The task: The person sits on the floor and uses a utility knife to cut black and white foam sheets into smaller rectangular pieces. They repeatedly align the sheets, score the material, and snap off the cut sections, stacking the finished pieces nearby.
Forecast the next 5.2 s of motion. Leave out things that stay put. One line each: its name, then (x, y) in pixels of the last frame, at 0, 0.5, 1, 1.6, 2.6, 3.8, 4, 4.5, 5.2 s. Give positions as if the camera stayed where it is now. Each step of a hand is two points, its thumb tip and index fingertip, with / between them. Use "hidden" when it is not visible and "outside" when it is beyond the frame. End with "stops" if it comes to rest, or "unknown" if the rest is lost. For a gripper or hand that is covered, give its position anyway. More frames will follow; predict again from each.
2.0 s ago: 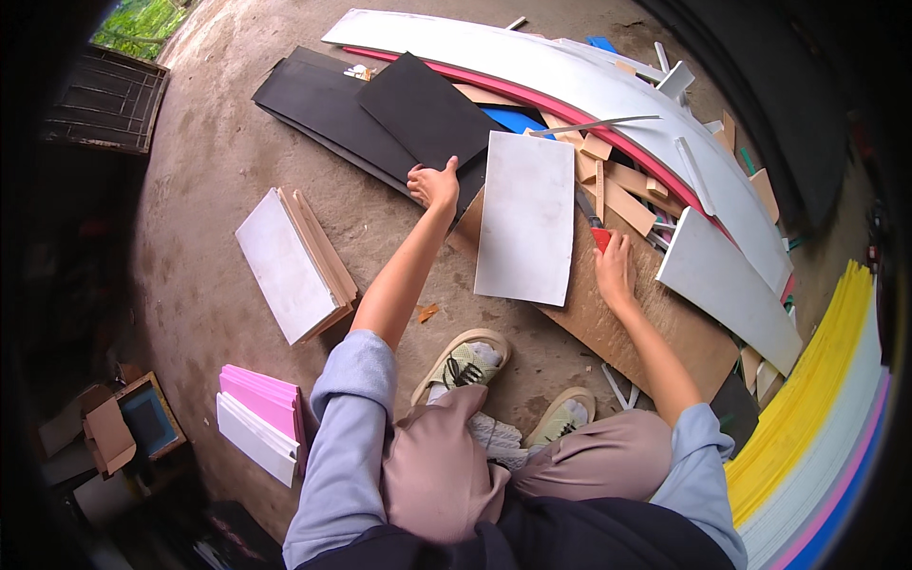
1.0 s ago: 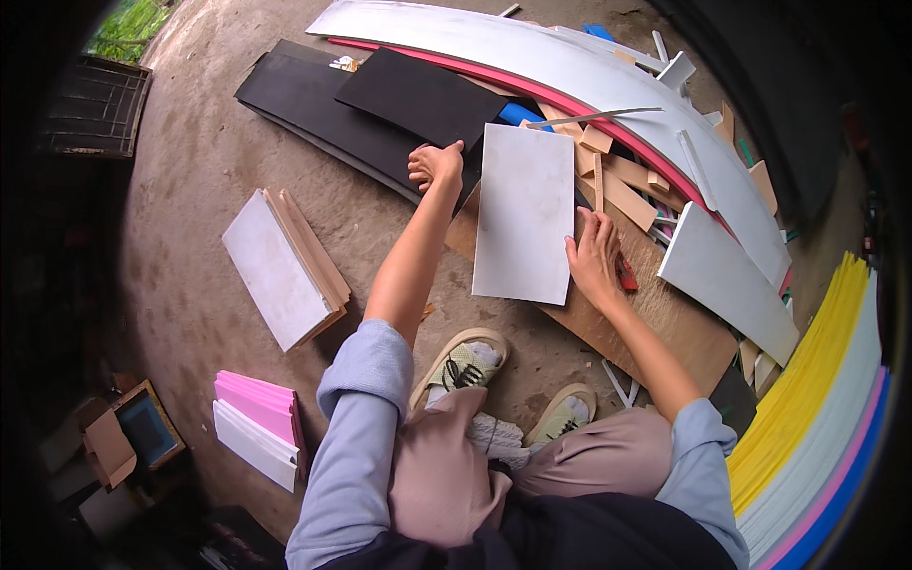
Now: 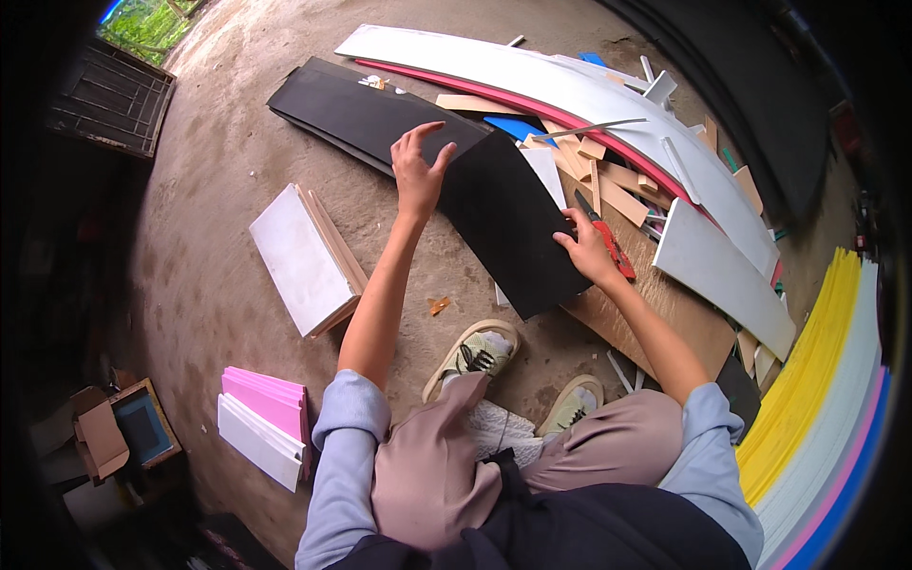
black rectangular foam sheet: (513, 224) (492, 226) (504, 223) (511, 220) (512, 219) (510, 227) (512, 225) stops
white rectangular foam sheet: (536, 192) (552, 225) (551, 223) (557, 216) (561, 217) (568, 223) (570, 220) (571, 217) (575, 215)
left hand: (459, 148)/(441, 130) (458, 221)/(438, 196) (474, 213)/(454, 186) (496, 216)/(454, 188) (499, 215)/(457, 185) (495, 234)/(453, 208) stops

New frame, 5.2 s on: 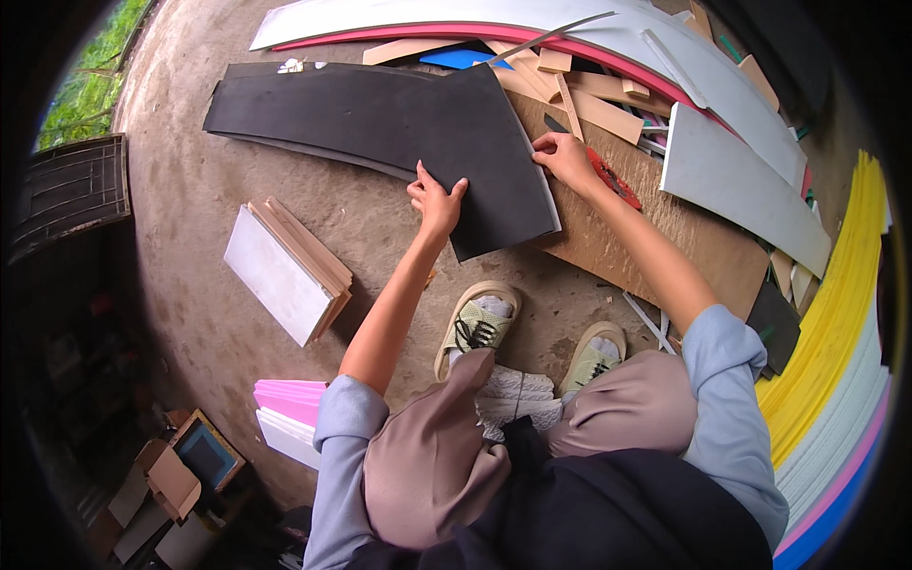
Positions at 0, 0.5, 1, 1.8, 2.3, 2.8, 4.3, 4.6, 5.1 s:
red utility knife: (600, 167) (600, 167) (592, 165) (532, 117) (548, 163) (576, 287) (564, 230) (576, 281) (584, 200)
left hand: (467, 183)/(415, 165) (505, 231)/(453, 171) (531, 241)/(515, 175) (508, 190)/(487, 102) (510, 188)/(485, 98) (506, 183)/(483, 93) stops
right hand: (532, 157)/(534, 149) (553, 179)/(551, 170) (568, 167)/(573, 146) (508, 98)/(519, 94) (525, 143)/(536, 141) (564, 278)/(574, 274) (547, 205)/(555, 199) (561, 266)/(570, 259) (562, 171)/(571, 167)

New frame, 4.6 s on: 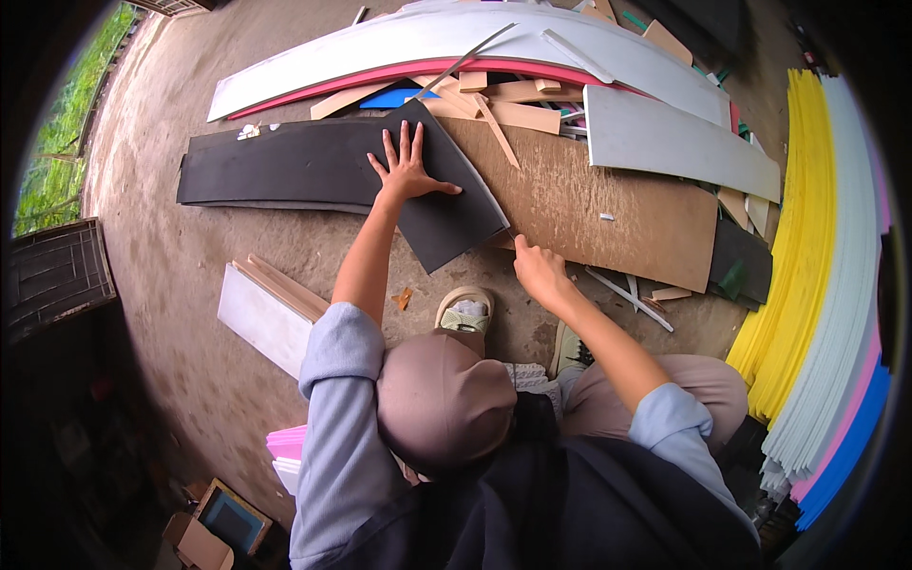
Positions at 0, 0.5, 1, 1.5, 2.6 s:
black rectangular foam sheet: (439, 185) (439, 185) (439, 185) (439, 185) (406, 185)
white rectangular foam sheet: (482, 178) (482, 178) (482, 178) (482, 178) (438, 144)
red utility knife: (536, 266) (523, 194) (459, 140) (536, 263) (489, 169)
left hand: (457, 195)/(417, 126) (456, 198)/(414, 129) (462, 200)/(421, 128) (458, 196)/(417, 126) (435, 160)/(386, 126)
right hand: (520, 258)/(527, 250) (497, 174)/(506, 169) (434, 126)/(443, 118) (519, 252)/(525, 246) (462, 160)/(473, 160)

